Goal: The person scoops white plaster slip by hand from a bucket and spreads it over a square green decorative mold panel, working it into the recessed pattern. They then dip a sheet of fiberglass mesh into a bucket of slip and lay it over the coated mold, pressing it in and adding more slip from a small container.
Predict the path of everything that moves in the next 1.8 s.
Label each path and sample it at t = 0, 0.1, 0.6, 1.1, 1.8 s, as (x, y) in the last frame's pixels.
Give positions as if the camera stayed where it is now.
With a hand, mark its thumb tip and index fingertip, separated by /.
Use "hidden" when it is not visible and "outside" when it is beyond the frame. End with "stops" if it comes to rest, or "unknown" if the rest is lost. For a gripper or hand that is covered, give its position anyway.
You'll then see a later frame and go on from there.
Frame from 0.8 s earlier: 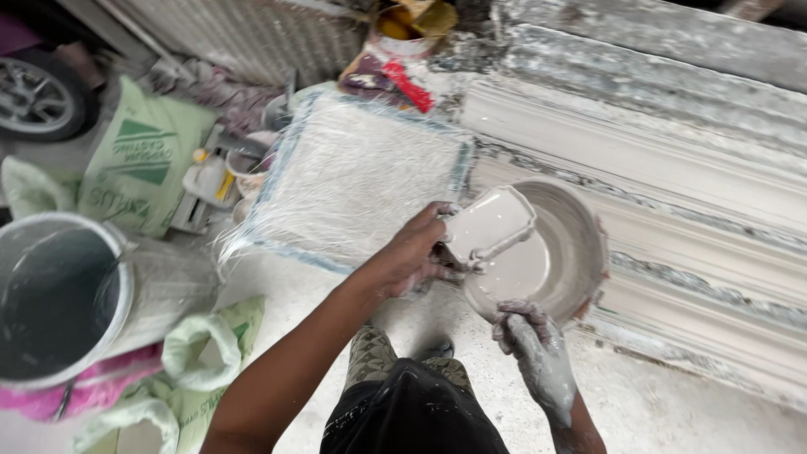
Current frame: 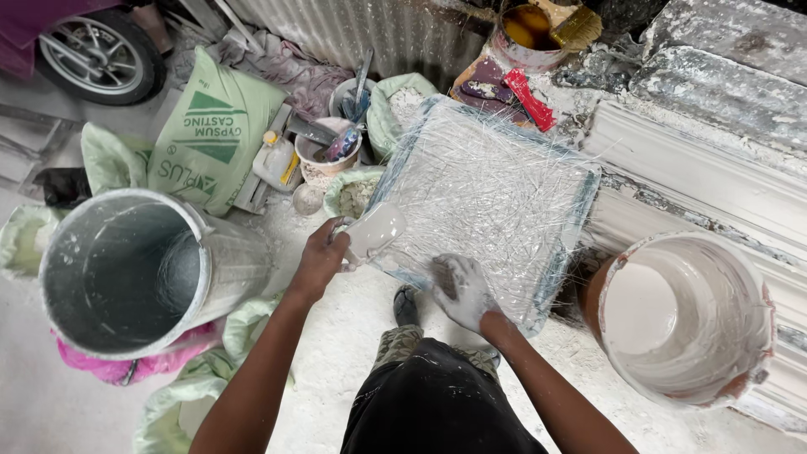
small plaster-coated plastic mug: (372, 232) (371, 229) (377, 205) (419, 139) (519, 157)
left hand: (347, 235)/(352, 221) (346, 234)/(350, 221) (353, 206)/(349, 191) (400, 139)/(392, 122) (508, 151)/(506, 126)
right hand: (434, 289)/(442, 262) (424, 294)/(433, 257) (424, 292)/(440, 253) (458, 285)/(472, 255) (501, 312)/(515, 298)

